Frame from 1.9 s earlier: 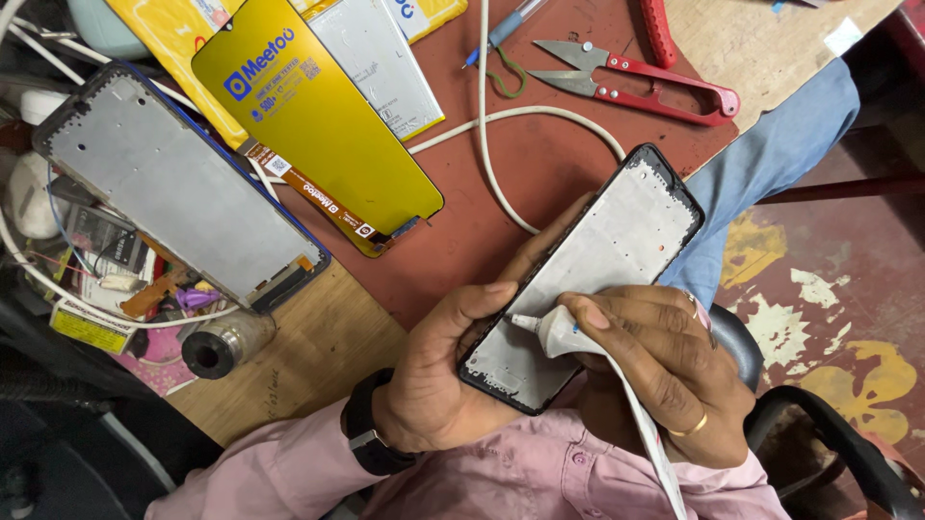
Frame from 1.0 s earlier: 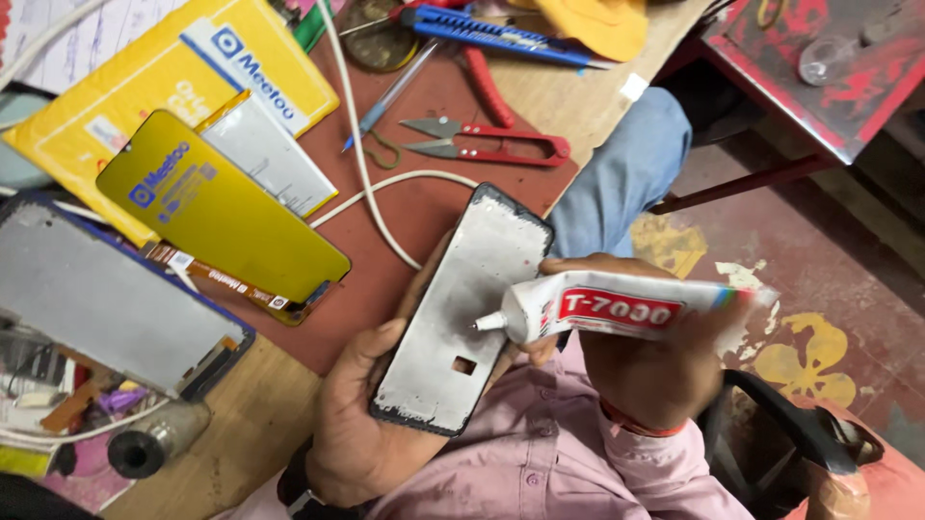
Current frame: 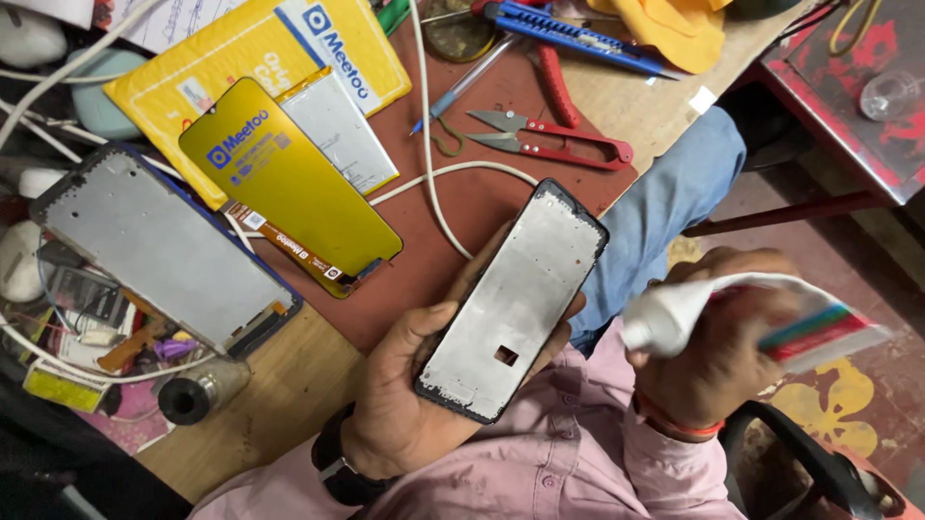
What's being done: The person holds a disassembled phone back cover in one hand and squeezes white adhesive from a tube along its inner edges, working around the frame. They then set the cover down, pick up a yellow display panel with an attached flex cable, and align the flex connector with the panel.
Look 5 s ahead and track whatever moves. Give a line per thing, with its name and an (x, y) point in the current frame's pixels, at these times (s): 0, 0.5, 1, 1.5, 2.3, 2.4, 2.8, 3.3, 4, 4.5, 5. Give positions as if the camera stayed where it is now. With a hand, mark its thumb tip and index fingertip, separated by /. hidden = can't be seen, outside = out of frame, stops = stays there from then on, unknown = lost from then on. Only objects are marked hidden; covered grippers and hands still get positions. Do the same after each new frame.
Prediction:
black phone frame with silver inner plate: (510, 302) (512, 308) (520, 307) (524, 305) (528, 308) (527, 309) (529, 309) (530, 313) (529, 316) (532, 322) (534, 328)
T-7000 adhesive tube: (749, 313) (770, 321) (635, 365) (611, 384) (608, 389) (608, 390) (607, 387) (597, 400) (603, 397) (608, 399) (614, 402)
left hand: (445, 305)/(520, 231) (444, 313)/(523, 239) (448, 311)/(521, 271) (452, 310)/(529, 246) (455, 317)/(534, 250) (455, 317)/(534, 250) (454, 319)/(533, 251) (456, 322)/(534, 254) (456, 330)/(530, 262) (458, 332)/(531, 267) (462, 341)/(534, 273)
right hand: (765, 295)/(710, 284) (823, 328)/(752, 278) (574, 340)/(583, 310) (543, 356)/(550, 322) (555, 360)/(556, 332) (555, 356)/(554, 329) (560, 346)/(563, 326) (536, 381)/(554, 340) (550, 362)/(561, 335) (553, 358)/(571, 336) (563, 357)/(580, 338)

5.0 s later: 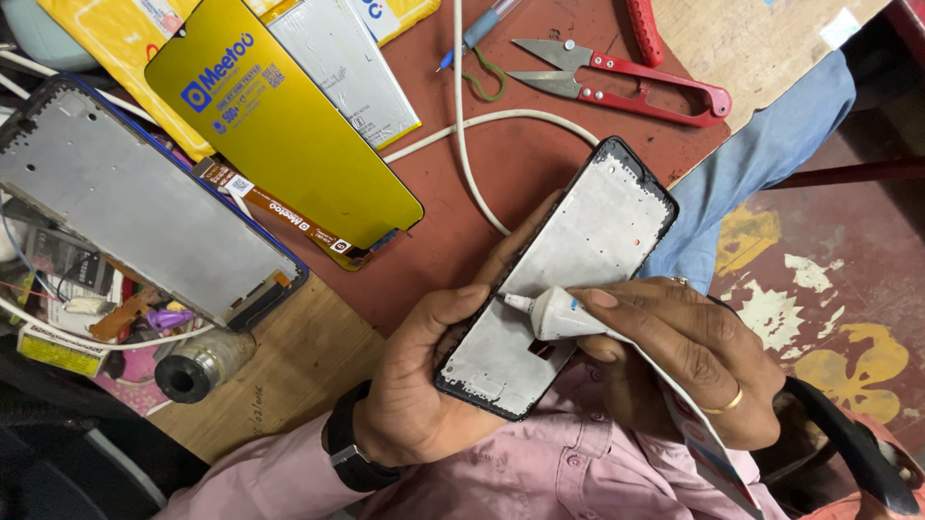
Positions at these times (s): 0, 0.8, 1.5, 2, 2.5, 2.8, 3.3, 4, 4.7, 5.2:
black phone frame with silver inner plate: (558, 276) (559, 287) (565, 297) (571, 307) (566, 323) (564, 325) (571, 331) (575, 334) stops
T-7000 adhesive tube: (647, 367) (656, 378) (671, 384) (674, 395) (686, 387) (684, 389) (698, 394) (704, 394) (709, 390) (711, 386)
left hand: (470, 287)/(563, 210) (473, 300)/(565, 217) (481, 316)/(566, 233) (486, 327)/(569, 242) (488, 331)/(569, 247) (488, 333)/(569, 248) (495, 344)/(574, 255) (498, 346)/(572, 261) (499, 351)/(574, 263) (497, 356)/(573, 263)
right hand: (589, 311)/(614, 290) (587, 322)/(610, 287) (616, 317)/(636, 301) (620, 330)/(635, 319) (628, 319)/(651, 311) (625, 314)/(650, 306) (636, 320)/(665, 312) (636, 320)/(672, 313) (633, 316)/(678, 307) (643, 317)/(679, 308)

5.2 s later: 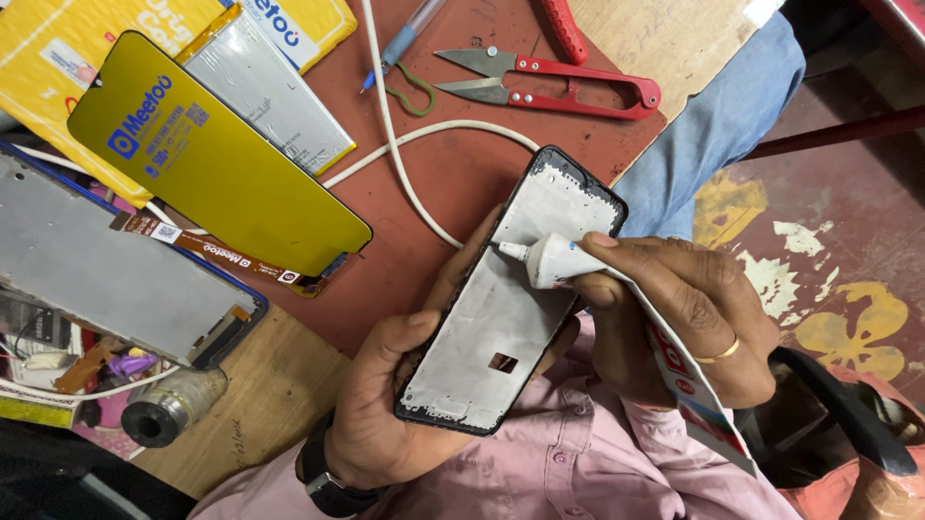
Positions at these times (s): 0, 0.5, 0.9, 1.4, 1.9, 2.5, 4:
T-7000 adhesive tube: (650, 321) (650, 314) (658, 312) (665, 311) (715, 299) (677, 283) (677, 286)
left hand: (421, 313)/(508, 216) (422, 314)/(508, 218) (424, 315)/(510, 220) (425, 322)/(510, 226) (432, 330)/(511, 219) (438, 320)/(507, 226) (444, 324)/(512, 227)
right hand: (581, 261)/(608, 243) (587, 246)/(610, 230) (585, 246)/(617, 226) (593, 245)/(622, 224) (656, 237)/(702, 221) (620, 217)/(662, 196) (613, 213)/(659, 196)

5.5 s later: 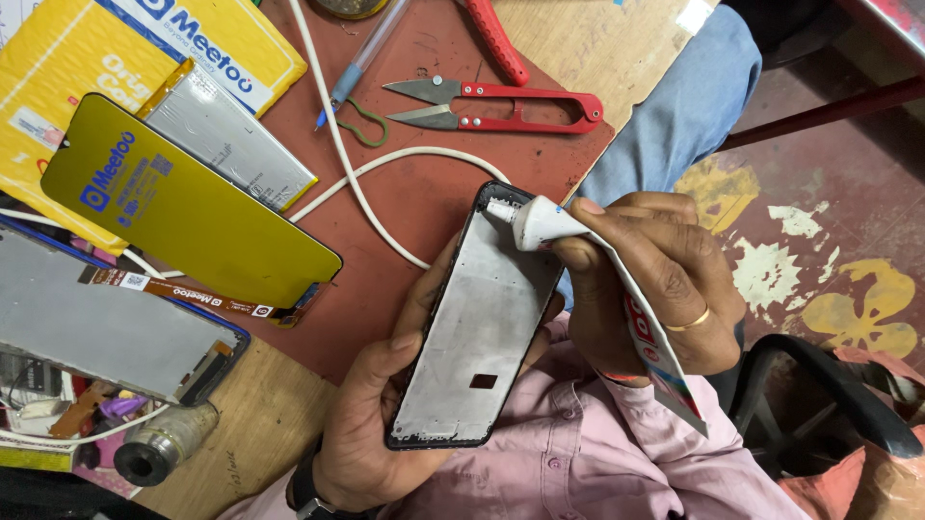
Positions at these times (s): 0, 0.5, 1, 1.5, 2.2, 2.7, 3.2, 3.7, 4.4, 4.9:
black phone frame with silver inner plate: (478, 315) (478, 316) (479, 318) (479, 318) (479, 319) (479, 320) (479, 321) (478, 320) (478, 322) (466, 335)
T-7000 adhesive tube: (624, 287) (621, 293) (619, 298) (616, 302) (615, 309) (611, 314) (608, 321) (604, 322) (600, 330) (703, 358)
right hand: (554, 225)/(599, 211) (540, 239)/(591, 218) (538, 242)/(587, 225) (539, 247)/(583, 230) (538, 258)/(580, 242) (547, 258)/(578, 244) (547, 267)/(577, 253) (547, 269)/(579, 257) (558, 279)/(585, 269) (637, 302)/(650, 233)

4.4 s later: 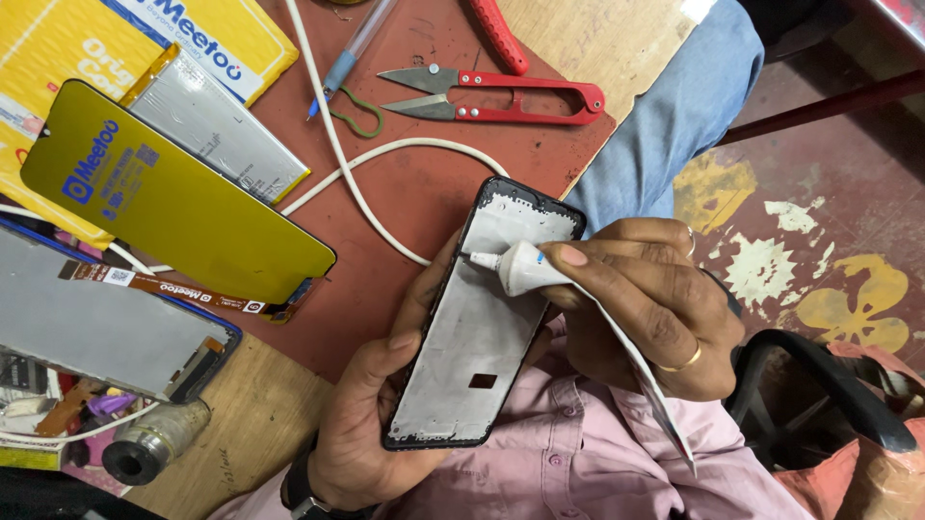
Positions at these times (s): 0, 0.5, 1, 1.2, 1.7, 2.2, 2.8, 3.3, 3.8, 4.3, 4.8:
black phone frame with silver inner plate: (483, 313) (472, 326) (444, 327) (444, 328) (446, 343) (448, 340) (449, 341) (450, 342) (451, 343) (451, 340) (452, 349)
T-7000 adhesive tube: (608, 322) (720, 348) (603, 343) (579, 352) (546, 363) (541, 364) (546, 362) (545, 364) (545, 360) (549, 360) (547, 370)
left hand: (403, 336)/(474, 236) (389, 353)/(464, 227) (343, 313)/(413, 205) (346, 316)/(414, 208) (353, 321)/(417, 212) (355, 325)/(421, 213) (360, 327)/(423, 216) (358, 326)/(424, 217) (367, 330)/(429, 222) stops
right hand: (564, 270)/(594, 259) (650, 291)/(663, 220) (531, 302)/(542, 264) (515, 306)/(536, 267) (482, 312)/(524, 294) (476, 310)/(509, 291) (489, 310)/(523, 296) (485, 308)/(520, 299) (498, 305)/(525, 297) (500, 306)/(522, 289) (492, 301)/(529, 296)

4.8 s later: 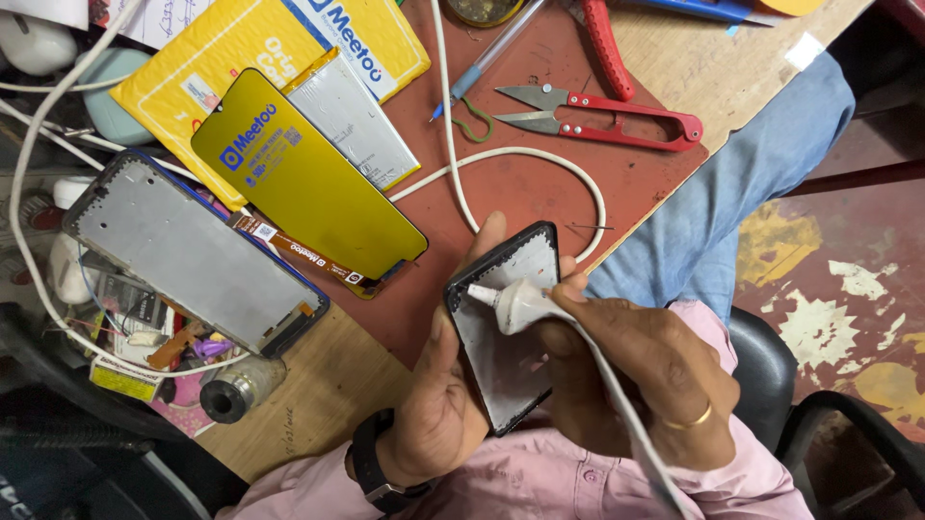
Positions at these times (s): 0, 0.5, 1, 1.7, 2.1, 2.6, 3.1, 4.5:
black phone frame with silver inner plate: (507, 339) (510, 321) (515, 326) (514, 327) (512, 328) (512, 329) (514, 336) (514, 345)
T-7000 adhesive tube: (603, 370) (727, 328) (653, 353) (641, 353) (632, 354) (629, 356) (626, 360) (607, 361)
left hand: (435, 313)/(498, 223) (414, 300)/(495, 215) (415, 310)/(499, 225) (422, 311)/(504, 227) (422, 308)/(506, 225) (424, 309)/(507, 225) (429, 310)/(509, 226) (433, 310)/(517, 224)
right hand: (554, 299)/(595, 296) (665, 321)/(620, 270) (594, 271)/(599, 241) (574, 271)/(594, 251) (565, 267)/(586, 247) (566, 273)/(577, 254) (561, 274)/(568, 255) (546, 295)/(561, 272)

